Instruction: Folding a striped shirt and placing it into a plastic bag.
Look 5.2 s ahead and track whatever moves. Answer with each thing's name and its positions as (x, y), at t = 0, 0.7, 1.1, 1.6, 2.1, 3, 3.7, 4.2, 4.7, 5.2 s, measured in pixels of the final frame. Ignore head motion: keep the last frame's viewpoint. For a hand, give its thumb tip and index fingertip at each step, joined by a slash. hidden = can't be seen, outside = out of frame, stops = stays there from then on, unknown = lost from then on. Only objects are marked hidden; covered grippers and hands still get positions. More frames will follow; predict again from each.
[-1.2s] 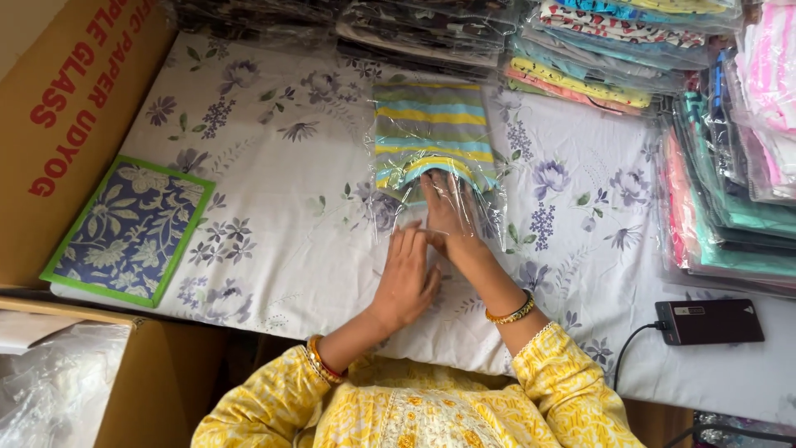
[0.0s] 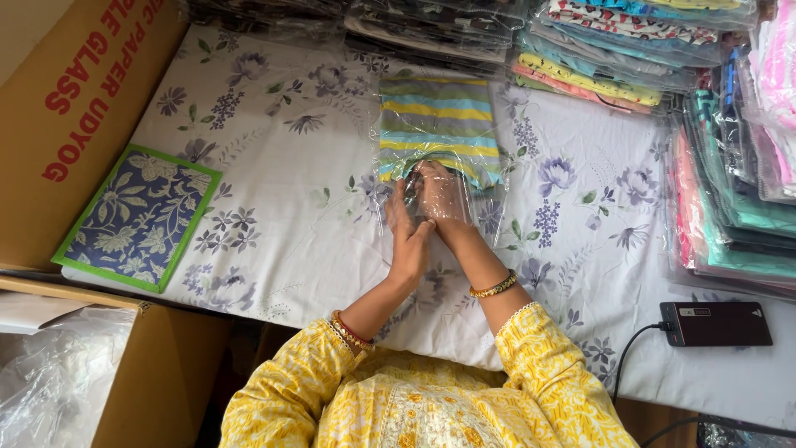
striped shirt in clear plastic bag: (438, 134) (439, 135) (436, 138) (439, 135) (445, 142) (446, 143) (455, 140) (443, 179) (446, 176) (446, 170)
left hand: (430, 224)/(400, 180) (436, 223)/(404, 178) (447, 211)/(416, 180) (456, 209)/(424, 176) (440, 227)/(445, 219) (383, 204)/(377, 162) (378, 175)/(380, 168) (362, 237)/(375, 221) (457, 185)/(455, 138) (455, 191)/(451, 144)
right hand: (421, 182)/(417, 168) (435, 169)/(434, 160) (423, 210)/(430, 180) (440, 220)/(450, 183) (479, 220)/(476, 205) (504, 217)/(506, 181) (532, 182)/(533, 180) (534, 231)/(530, 220) (456, 231)/(464, 177) (455, 228)/(464, 176)

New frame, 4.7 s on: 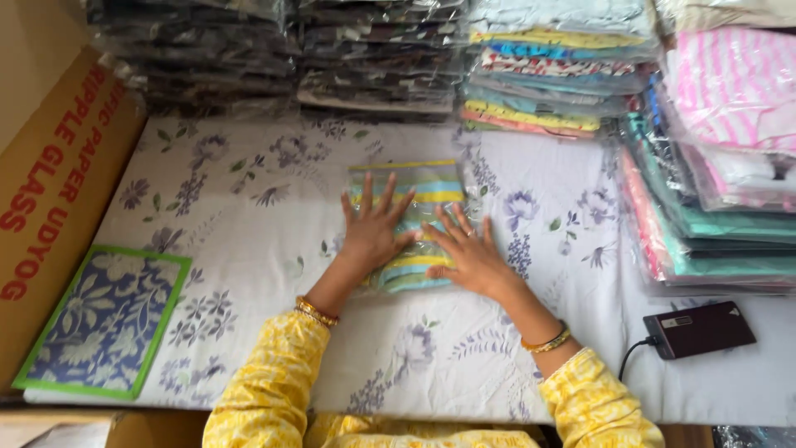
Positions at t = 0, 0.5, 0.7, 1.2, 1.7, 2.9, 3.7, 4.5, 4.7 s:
striped shirt in clear plastic bag: (408, 227) (408, 220) (410, 221) (410, 225) (413, 224) (627, 130) outside outside outside
left hand: (420, 232)/(410, 189) (420, 236)/(409, 193) (418, 233)/(408, 191) (367, 302)/(378, 260) (362, 291)/(365, 266) (500, 199)/(507, 120) (703, 152)/(710, 125) (786, 53)/(788, 18) outside
right hand: (426, 275)/(425, 223) (425, 272)/(426, 221) (427, 272)/(427, 222) (465, 297)/(454, 260) (478, 284)/(473, 263) (721, 157)/(755, 106) outside outside outside

